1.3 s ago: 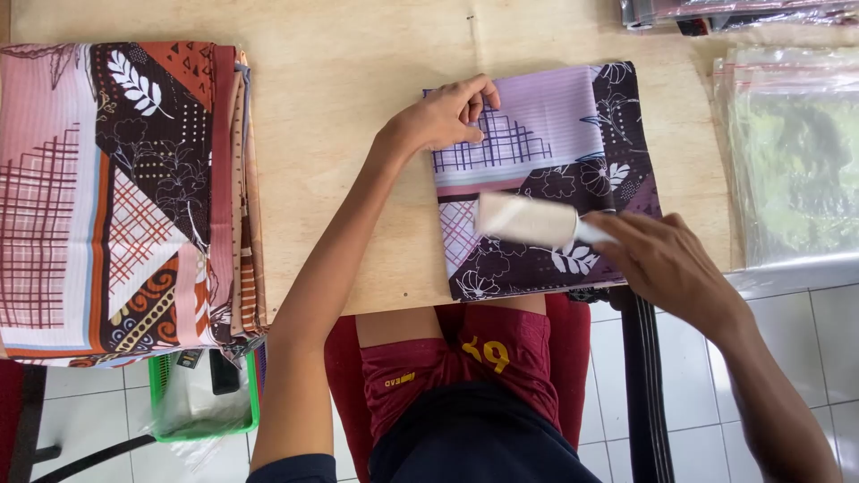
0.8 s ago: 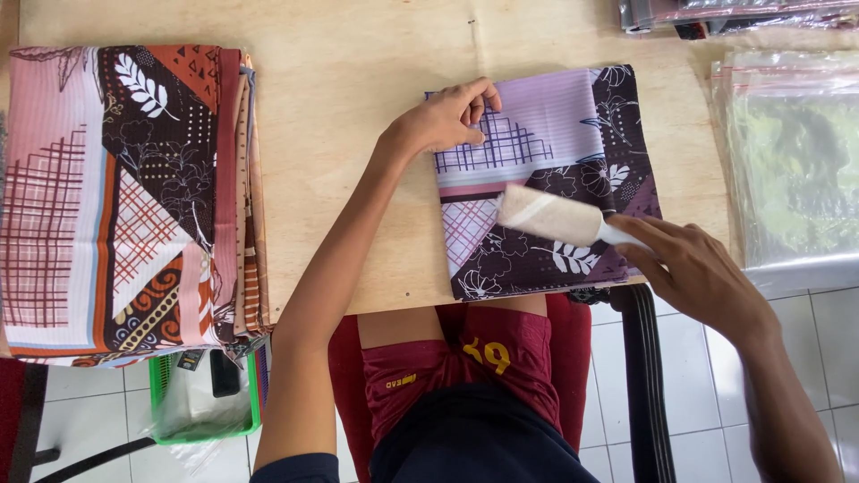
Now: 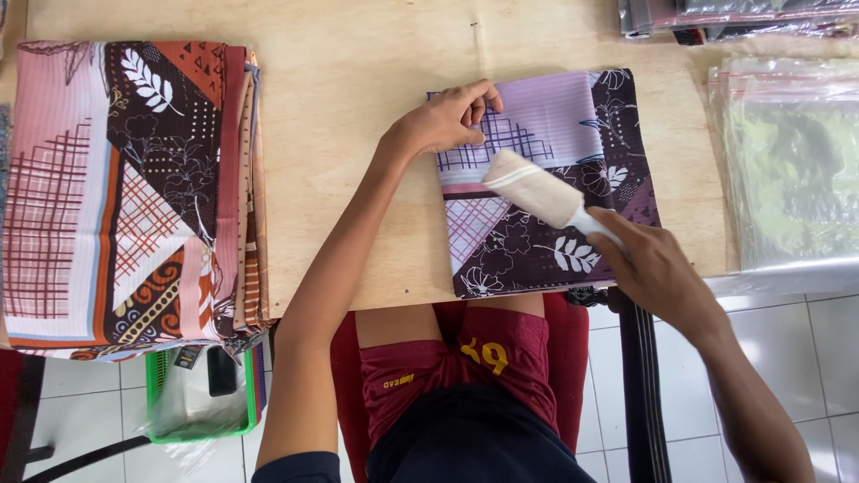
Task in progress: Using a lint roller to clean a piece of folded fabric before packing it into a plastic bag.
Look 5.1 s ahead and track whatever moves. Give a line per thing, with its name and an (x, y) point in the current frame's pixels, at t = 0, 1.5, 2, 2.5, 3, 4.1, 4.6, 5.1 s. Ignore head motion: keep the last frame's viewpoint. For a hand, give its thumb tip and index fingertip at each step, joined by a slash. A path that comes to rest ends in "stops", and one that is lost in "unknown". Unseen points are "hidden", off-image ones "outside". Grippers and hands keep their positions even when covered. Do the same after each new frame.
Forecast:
lint roller with white handle: (550, 201) (507, 246) (494, 226) (712, 204) (699, 199) (728, 211) (680, 164) (566, 196)
folded purple patterned fabric: (545, 184) (545, 184) (545, 184) (545, 184) (534, 206) (528, 206) (535, 199) (509, 190)
left hand: (476, 143)/(495, 117) (479, 139)/(502, 116) (482, 138)/(511, 102) (529, 113)/(553, 97) (608, 127)/(645, 105) (602, 90)/(615, 110) (588, 100)/(597, 102) (552, 106)/(559, 108)
right hand: (593, 241)/(583, 219) (562, 269)/(545, 246) (551, 238)/(529, 220) (692, 255)/(705, 258) (688, 246)/(694, 248) (701, 253)/(721, 274) (640, 226)/(661, 224) (580, 250)/(595, 242)

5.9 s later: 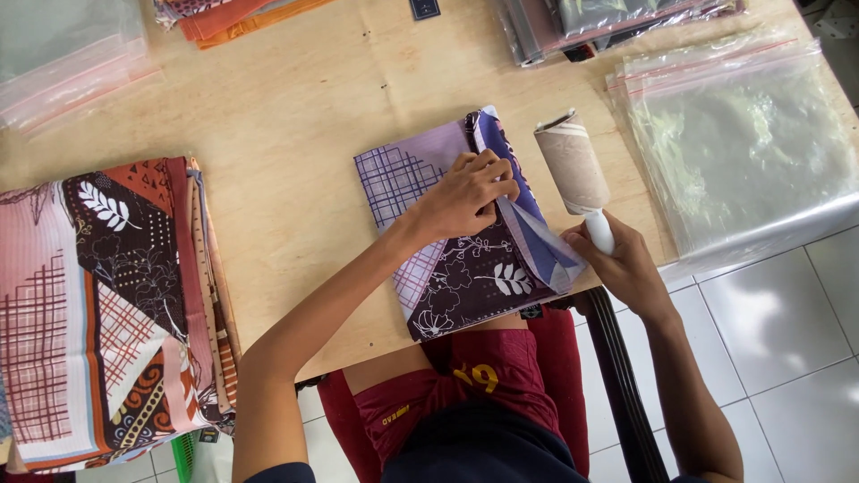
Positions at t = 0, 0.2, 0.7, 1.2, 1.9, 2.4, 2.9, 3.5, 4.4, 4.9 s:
lint roller with white handle: (578, 181) (566, 194) (607, 201) (561, 232) (527, 126) (504, 118) (515, 74) (489, 152) (424, 122) (421, 130)
folded purple patterned fabric: (466, 224) (463, 222) (458, 221) (459, 221) (459, 221) (459, 221) (456, 221) (454, 227) (421, 251) (421, 228)
left hand: (488, 205)/(503, 203) (494, 220)/(502, 213) (548, 319)/(565, 284) (533, 331)/(565, 298) (562, 338)/(580, 293) (567, 321)/(593, 270) (581, 308)/(567, 275) (534, 282)/(542, 285) (288, 242)/(268, 231) (313, 189)/(317, 174)
right hand: (564, 237)/(567, 240) (557, 250)/(568, 260) (595, 261)/(601, 264) (600, 242)/(593, 220) (558, 130)/(555, 120) (534, 118)/(531, 104) (545, 90)/(544, 86) (514, 174)/(512, 164) (474, 166)/(488, 159) (452, 159)/(455, 137)

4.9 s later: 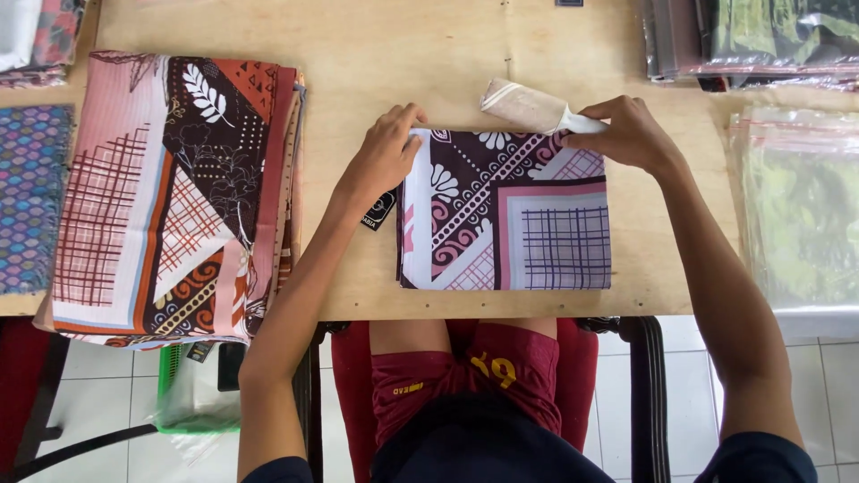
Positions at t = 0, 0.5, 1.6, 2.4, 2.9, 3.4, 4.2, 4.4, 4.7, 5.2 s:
lint roller with white handle: (541, 111) (588, 154) (449, 192) (454, 191) (475, 321) (458, 277) (492, 281) (565, 271) (509, 271) (586, 265)
left hand: (417, 139)/(427, 125) (489, 276)/(511, 236) (469, 322)/(492, 269) (468, 132)/(466, 158) (469, 151)/(463, 157) (445, 228)/(446, 191) (456, 234)/(463, 197) stops
right hand: (564, 150)/(571, 129) (612, 187)/(616, 162) (487, 198)/(478, 185) (495, 206)/(488, 185) (515, 364)/(507, 335) (467, 330)/(453, 338) (499, 342)/(482, 338) (562, 337)/(542, 326) (515, 341)/(494, 334) (572, 328)/(555, 320)

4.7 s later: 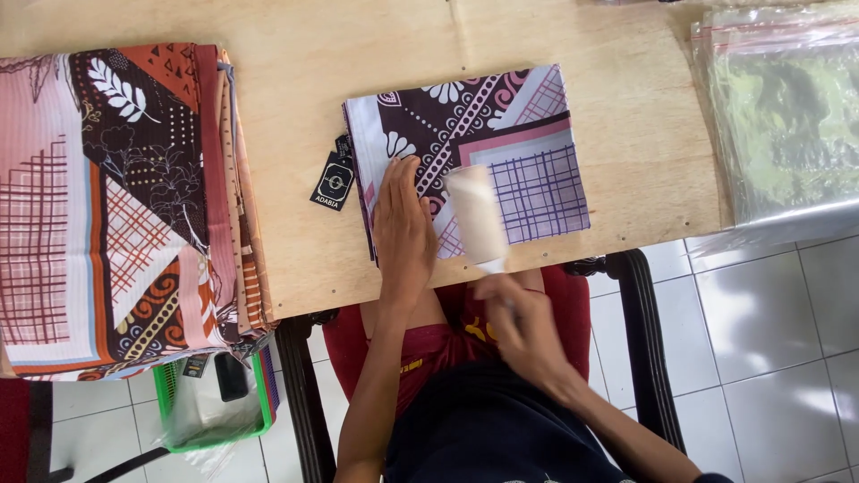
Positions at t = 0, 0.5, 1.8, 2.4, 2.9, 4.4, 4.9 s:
lint roller with white handle: (481, 232) (558, 212) (563, 169) (543, 73) (517, 102) (603, 81) (399, 135)
left hand: (420, 201)/(420, 160) (418, 200)/(418, 159) (591, 276)/(628, 235) (583, 280)/(615, 237) (582, 281)/(615, 239) (470, 167)/(463, 106) (456, 286)/(479, 230)
right hand: (497, 302)/(475, 299) (553, 278)/(535, 274) (602, 188)/(601, 162) (578, 75)/(576, 60) (553, 104)/(545, 90) (614, 148)/(603, 140) (436, 131)/(426, 113)

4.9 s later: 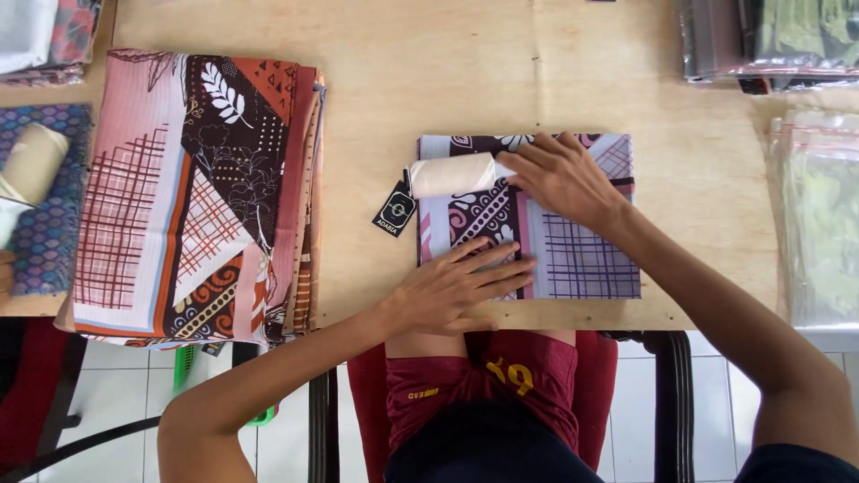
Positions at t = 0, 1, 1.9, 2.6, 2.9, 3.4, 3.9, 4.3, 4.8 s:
lint roller with white handle: (470, 173) (489, 176) (560, 288) (650, 298) (654, 237) (602, 162) (605, 176) (617, 123) (622, 174)
left hand: (502, 330)/(534, 279) (495, 133)/(490, 148) (512, 228)/(504, 193) (525, 260)/(520, 220) (601, 367)/(629, 330) (624, 370)/(664, 317) (622, 366)/(665, 314) stops
right hand: (506, 176)/(499, 157) (528, 192)/(523, 172) (549, 364)/(551, 353) (647, 360)/(626, 356) (672, 289)/(698, 260) (632, 176)/(638, 166) (640, 191)/(642, 182) (647, 143)/(649, 134) (657, 185)/(657, 176)

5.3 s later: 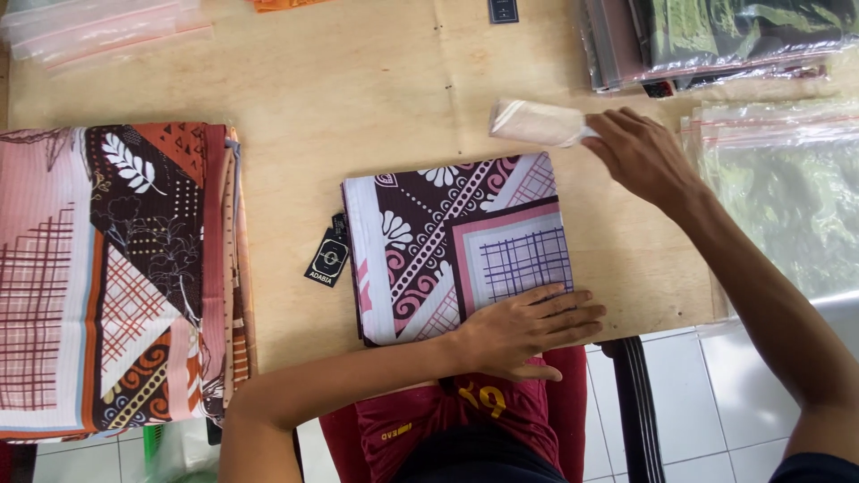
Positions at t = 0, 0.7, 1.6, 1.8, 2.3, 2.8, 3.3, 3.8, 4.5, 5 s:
lint roller with white handle: (553, 126) (546, 126) (556, 259) (561, 303) (603, 263) (542, 173) (517, 192) (468, 173) (389, 178) (408, 204)
left hand: (563, 383)/(600, 329) (559, 378)/(599, 327) (541, 197)/(560, 182) (539, 197)/(559, 183) (646, 367)/(639, 357) (583, 370)/(618, 320) (556, 357)/(587, 305) (521, 371)/(556, 315) (456, 379)/(482, 316) (385, 225)/(395, 213)
right hand: (585, 142)/(589, 132) (575, 140)/(578, 129) (591, 267)/(584, 255) (596, 313)/(592, 302) (639, 283)/(637, 269) (573, 181)/(570, 165) (550, 200)/(546, 183) (511, 191)/(496, 168) (421, 183)/(412, 164) (439, 210)/(433, 192)

